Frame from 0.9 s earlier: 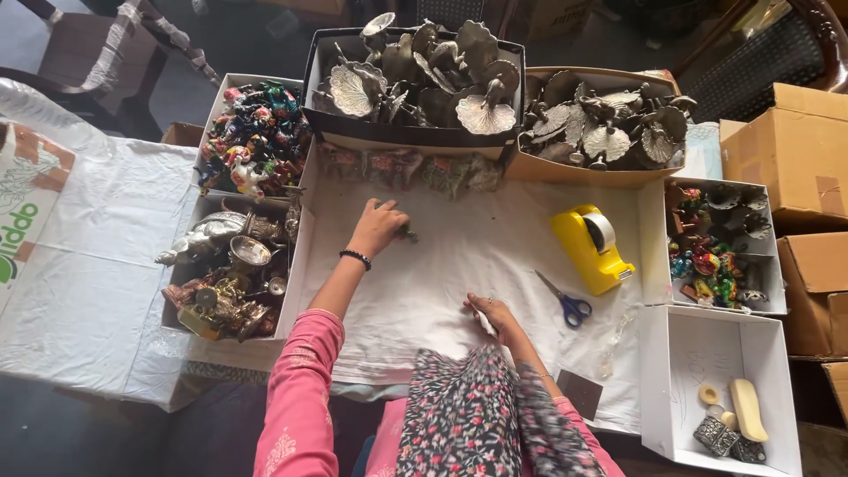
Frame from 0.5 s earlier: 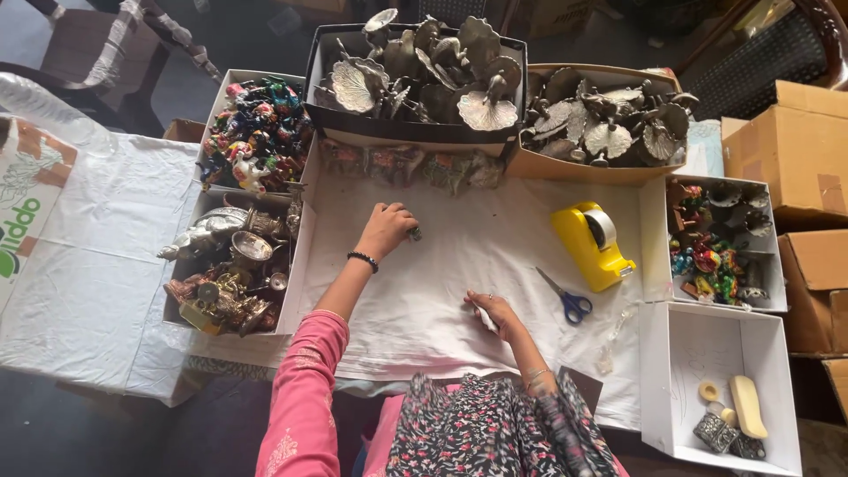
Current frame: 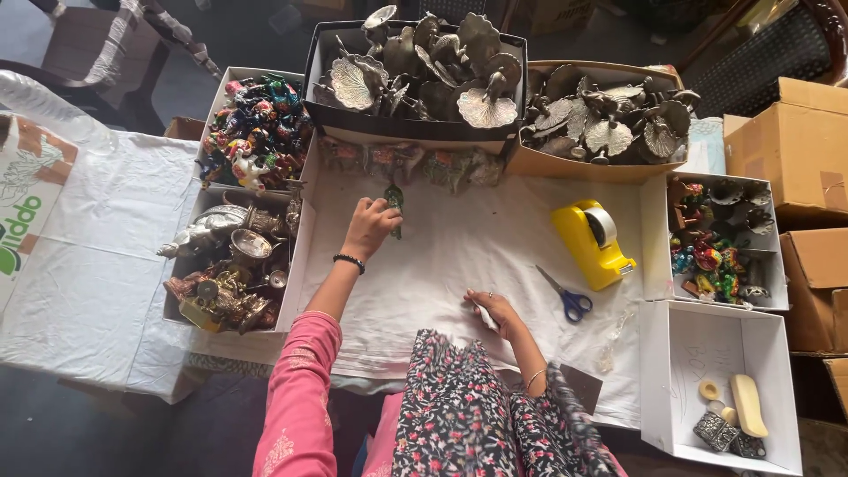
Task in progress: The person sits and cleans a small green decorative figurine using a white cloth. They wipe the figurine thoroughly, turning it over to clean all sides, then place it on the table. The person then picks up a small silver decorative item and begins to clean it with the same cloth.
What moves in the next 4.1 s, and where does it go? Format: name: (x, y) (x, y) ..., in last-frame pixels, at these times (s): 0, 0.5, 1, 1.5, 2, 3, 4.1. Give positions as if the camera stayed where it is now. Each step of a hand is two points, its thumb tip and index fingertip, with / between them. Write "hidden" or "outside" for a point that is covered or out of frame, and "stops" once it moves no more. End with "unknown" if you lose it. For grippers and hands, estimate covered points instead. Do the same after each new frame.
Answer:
dark blue figurine: hidden hidden hidden hidden (299, 132) (470, 257) (486, 264)
small white cloth: (485, 315) (487, 316) (487, 316) (488, 312) (487, 313) (497, 248) (498, 266)
left hand: (390, 220)/(397, 220) (369, 213)/(378, 200) (321, 175)/(308, 144) (326, 161)/(304, 147) (328, 149)/(304, 138) (466, 262)/(471, 245) (476, 252)/(484, 258)
right hand: (469, 290)/(465, 299) (470, 291)/(466, 299) (473, 290)/(466, 299) (476, 287)/(467, 299) (476, 286)/(466, 298) (501, 246)/(490, 252) (477, 274)/(482, 257)

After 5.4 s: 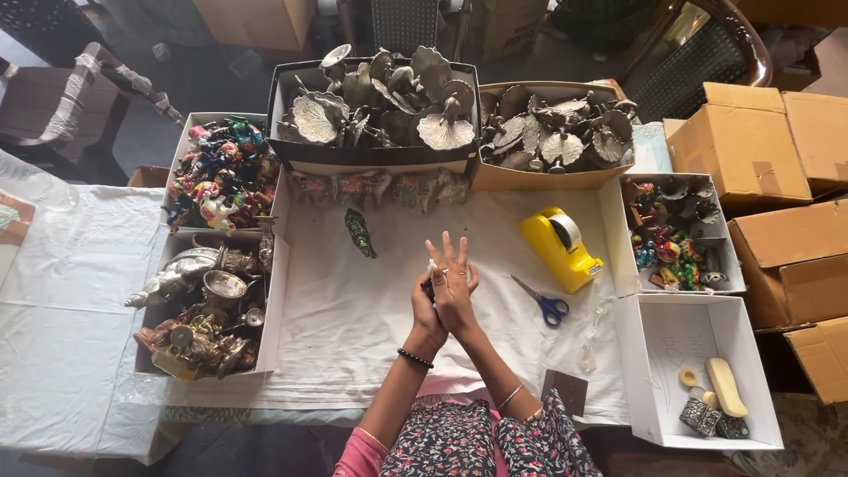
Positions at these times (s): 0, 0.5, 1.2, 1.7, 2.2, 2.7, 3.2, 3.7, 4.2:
dark blue figurine: (431, 286) (445, 309) (426, 292) (429, 300) (437, 305) (446, 311) (442, 325) (437, 305) (442, 310)
small white cloth: (433, 268) (486, 254) (445, 298) (460, 294) (452, 294) (460, 294) (457, 305) (451, 308) (445, 314)
left hand: (428, 273)/(446, 272) (431, 290)/(452, 290) (412, 272)/(438, 270) (405, 278)/(425, 285) (420, 276)/(437, 288) (443, 278)/(452, 289) (437, 281)/(451, 292) (414, 283)/(421, 286) (418, 287)/(428, 287)
right hand: (435, 269)/(429, 245) (481, 255)/(475, 269) (446, 307)/(436, 294) (456, 294)/(447, 290) (457, 293)/(449, 293) (460, 297)/(468, 287) (457, 310)/(454, 297) (458, 314)/(441, 302) (448, 317)/(437, 300)

